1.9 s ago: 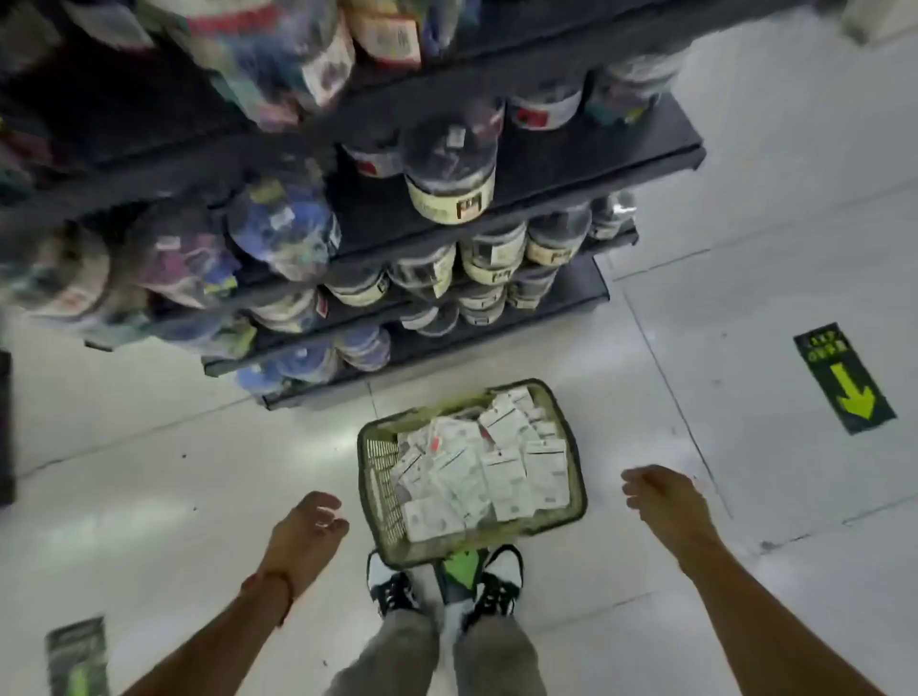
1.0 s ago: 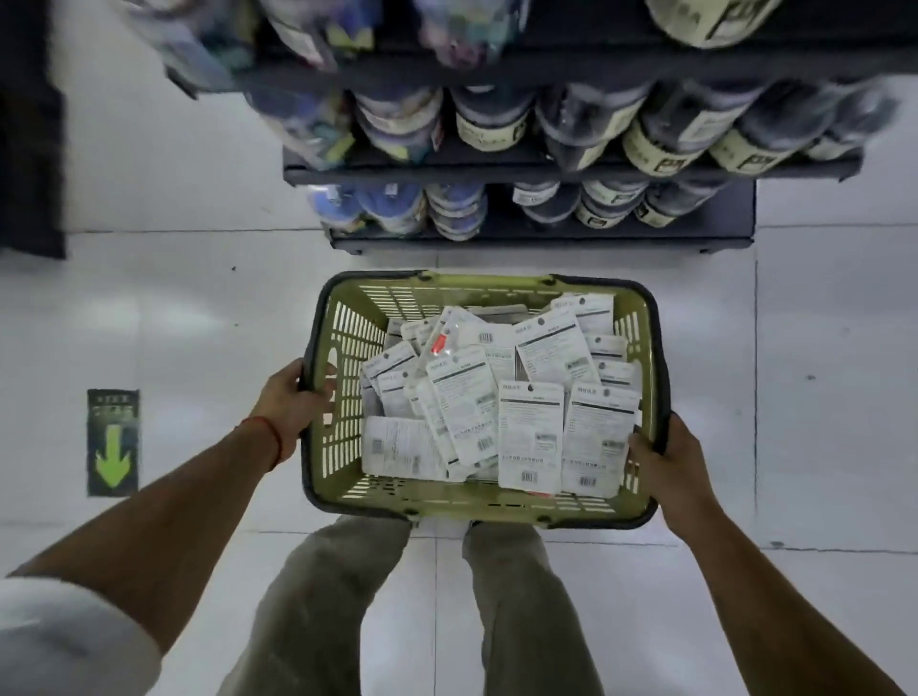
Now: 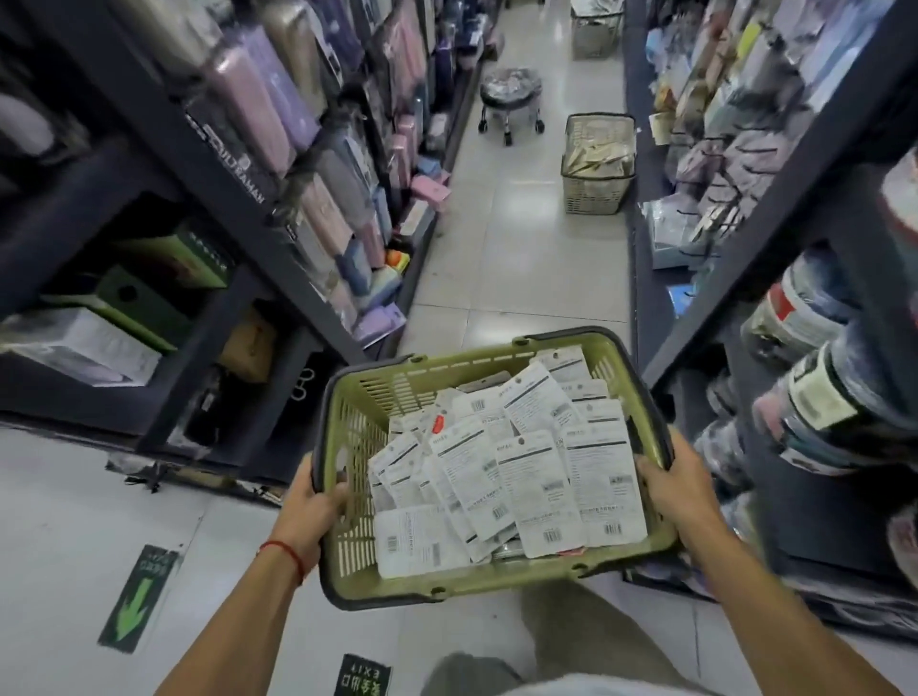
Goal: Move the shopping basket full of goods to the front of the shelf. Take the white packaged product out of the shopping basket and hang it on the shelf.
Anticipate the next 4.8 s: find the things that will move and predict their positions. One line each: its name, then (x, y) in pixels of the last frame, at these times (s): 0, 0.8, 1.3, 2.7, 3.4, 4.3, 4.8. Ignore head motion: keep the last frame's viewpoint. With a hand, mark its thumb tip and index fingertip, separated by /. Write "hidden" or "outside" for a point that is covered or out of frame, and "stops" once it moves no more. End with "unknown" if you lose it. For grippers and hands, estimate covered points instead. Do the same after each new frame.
green shopping basket: (495, 468) (506, 135) (528, 29) outside outside (601, 72) (596, 61)
left hand: (350, 498)/(346, 461) (414, 141)/(415, 116) (449, 34)/(449, 20) outside outside (595, 64)/(599, 61) (599, 67)/(600, 62)
right hand: (634, 455)/(637, 433) (600, 148)/(605, 130) (603, 55)/(604, 26) outside (614, 10)/(623, 17) (594, 102)/(592, 107) (597, 102)/(596, 111)

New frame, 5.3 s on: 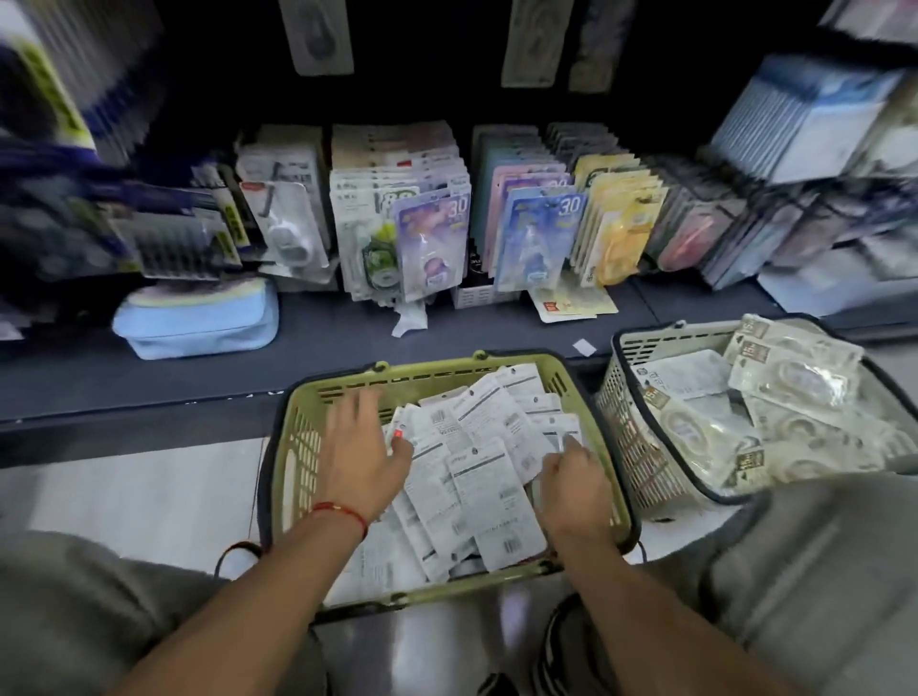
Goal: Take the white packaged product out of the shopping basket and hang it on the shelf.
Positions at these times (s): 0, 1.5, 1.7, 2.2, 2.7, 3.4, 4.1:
white correction tape pack: hidden hidden hidden hidden (455, 416) (304, 94) (311, 57)
white correction tape pack: hidden hidden hidden (396, 445) (342, 412) (237, 116) (164, 43)
white correction tape pack: hidden (392, 443) (379, 446) (353, 450) (300, 422) (184, 107) (78, 3)
white correction tape pack: hidden (362, 447) (350, 450) (332, 449) (275, 419) (147, 100) outside
left hand: (398, 443)/(385, 402) (391, 453)/(377, 415) (373, 454)/(368, 414) (389, 435)/(360, 415) (327, 394)/(293, 390) (257, 125)/(196, 75) (198, 56)/outside
right hand: (556, 452)/(564, 451) (490, 486)/(483, 433) (520, 431)/(511, 405) (457, 438)/(452, 428) (481, 413)/(477, 422) (300, 71)/(316, 69) (303, 19)/(335, 1)

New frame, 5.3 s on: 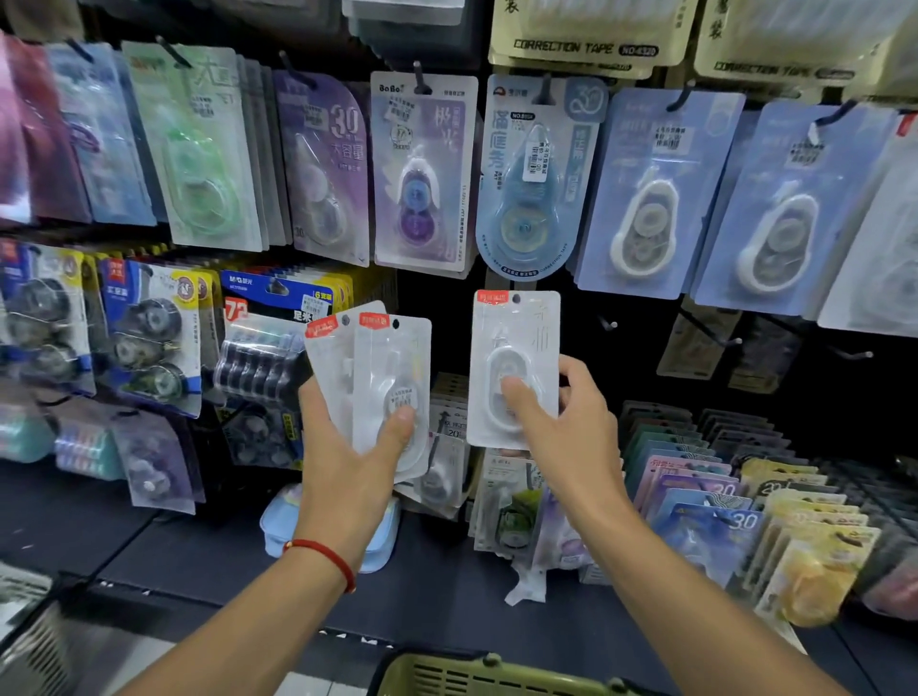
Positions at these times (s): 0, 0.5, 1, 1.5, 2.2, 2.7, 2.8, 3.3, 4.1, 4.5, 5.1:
white correction tape pack: (392, 395) (390, 392) (438, 414) (516, 384) (527, 337) hidden hidden hidden hidden hidden hidden
white correction tape pack: (339, 376) (332, 374) (370, 392) (394, 400) (473, 386) (510, 380) (505, 376) (510, 321) (504, 336) stops
left hand: (407, 407)/(353, 361) (405, 407)/(349, 363) (449, 421)/(403, 377) (409, 420)/(395, 385) (462, 430)/(446, 373) (469, 451)/(471, 395) (441, 443)/(443, 392) (339, 455)/(343, 377) outside outside outside
right hand: (511, 376)/(531, 359) (509, 381)/(531, 362) (452, 425)/(455, 422) (527, 380)/(531, 376) (475, 402)/(480, 386) (515, 372)/(527, 368) (507, 383)/(552, 355) (495, 391)/(492, 335) outside outside outside

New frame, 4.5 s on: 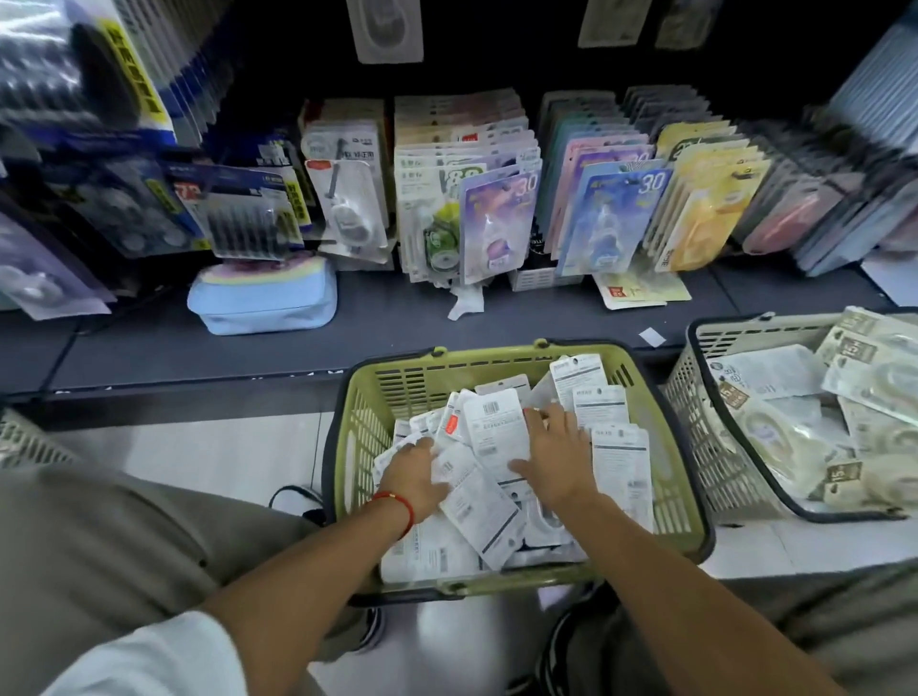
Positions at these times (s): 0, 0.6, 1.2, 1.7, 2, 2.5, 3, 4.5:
white correction tape pack: hidden hidden hidden hidden hidden (533, 452) (401, 174) outside
white correction tape pack: hidden hidden (531, 468) (493, 431) (479, 425) (449, 422) (401, 241) (279, 63)
white correction tape pack: (496, 431) (462, 415) (450, 399) (465, 427) (445, 421) (416, 407) (358, 221) (189, 19)
white correction tape pack: hidden hidden hidden (440, 419) (425, 413) (394, 398) (328, 214) (155, 38)
left hand: (449, 485)/(433, 445) (429, 411)/(426, 389) (453, 412)/(441, 392) (468, 418)/(464, 405) (470, 415)/(461, 401) (449, 418)/(420, 388) (410, 233)/(369, 192) (302, 76)/(193, 0)
right hand: (509, 459)/(526, 409) (473, 419)/(475, 401) (521, 462)/(548, 443) (495, 410)/(488, 384) (478, 397)/(476, 377) (513, 467)/(539, 447) (465, 226)/(438, 170) (377, 12)/outside

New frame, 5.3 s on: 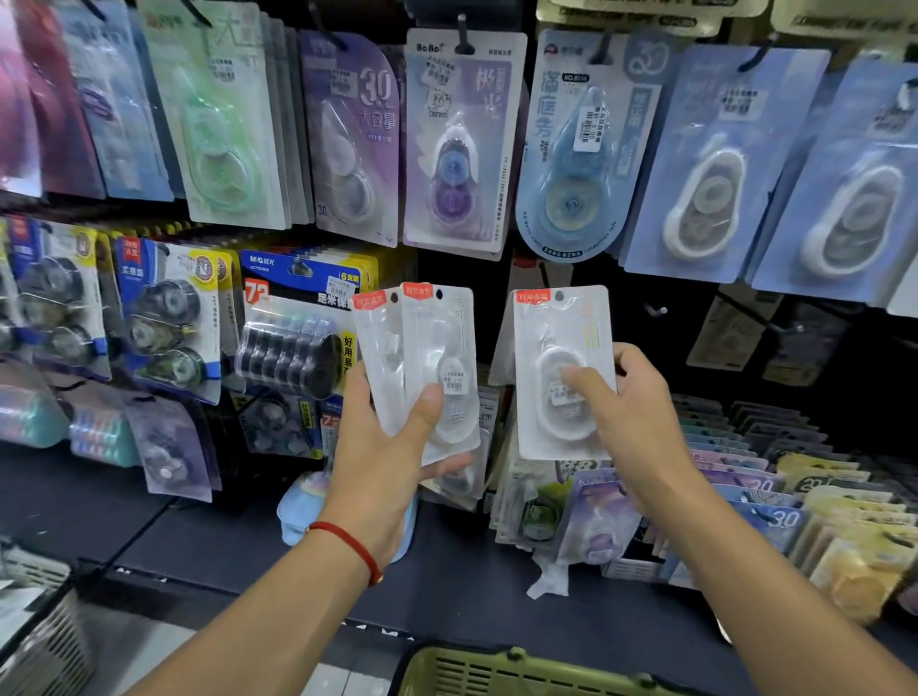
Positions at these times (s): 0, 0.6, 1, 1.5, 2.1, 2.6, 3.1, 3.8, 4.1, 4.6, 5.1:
white correction tape pack: (564, 373) (548, 340) hidden hidden hidden hidden hidden hidden hidden hidden hidden
white correction tape pack: (440, 370) (447, 365) (543, 374) (550, 368) (571, 326) hidden hidden hidden hidden hidden hidden
white correction tape pack: (383, 366) (388, 353) (448, 388) (418, 377) (506, 379) (546, 369) (529, 341) (535, 319) (531, 343) stops
left hand: (436, 386)/(403, 347) (436, 381)/(409, 347) (470, 401)/(455, 368) (433, 391)/(418, 358) (499, 413)/(486, 380) (523, 410)/(505, 368) (360, 429)/(359, 350) (352, 455)/(349, 367) (423, 541)/(457, 471) outside outside
right hand: (564, 367)/(573, 356) (552, 372)/(585, 355) (545, 373)/(552, 361) (550, 349)/(556, 352) (513, 398)/(509, 369) (556, 364)/(547, 362) (538, 412)/(561, 352) (525, 393)/(511, 341) (611, 544)/(604, 537) outside outside

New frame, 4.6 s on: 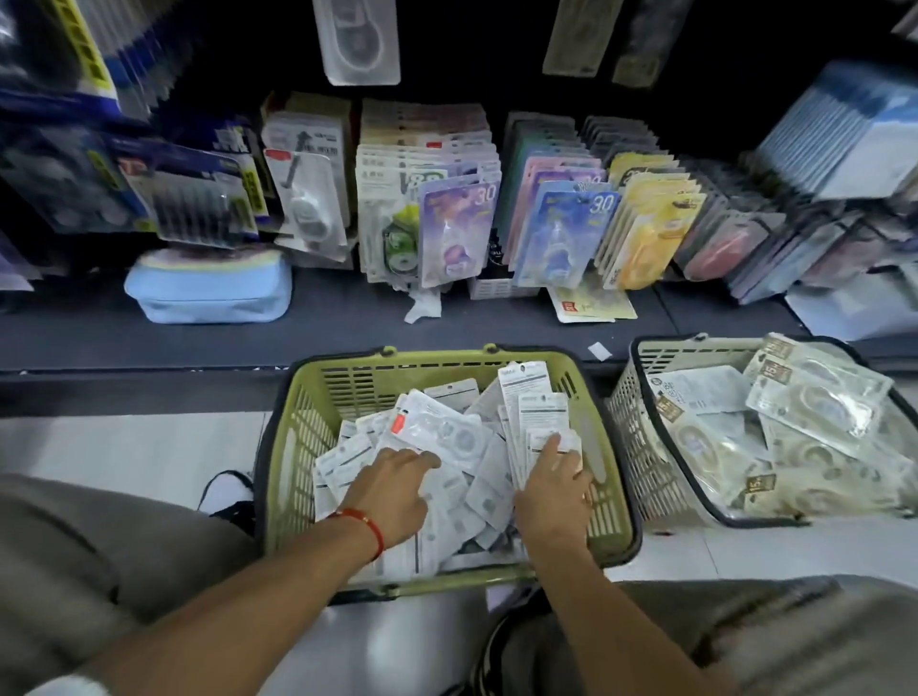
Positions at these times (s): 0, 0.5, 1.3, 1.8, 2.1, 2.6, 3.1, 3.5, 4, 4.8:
white correction tape pack: hidden hidden (543, 446) (558, 431) (451, 404) (360, 74) (339, 1) outside hidden hidden
white correction tape pack: hidden hidden (440, 444) (386, 436) (396, 404) (264, 55) outside outside outside outside
white correction tape pack: hidden (452, 435) (398, 422) (345, 422) (357, 393) (182, 21) outside outside (168, 5) (305, 21)
left hand: (411, 496)/(436, 458) (455, 448)/(453, 433) (434, 449)/(426, 427) (392, 444)/(376, 419) (411, 411)/(394, 384) (290, 95)/(240, 28) (174, 15)/outside (243, 48)/outside (197, 23)/outside (288, 80)/(259, 22)
right hand: (529, 484)/(565, 434) (491, 429)/(491, 419) (437, 430)/(447, 408) (546, 456)/(565, 450) (468, 403)/(463, 399) (377, 100)/(388, 83) outside (331, 13)/(350, 20) outside/(353, 4) (315, 33)/(326, 32)

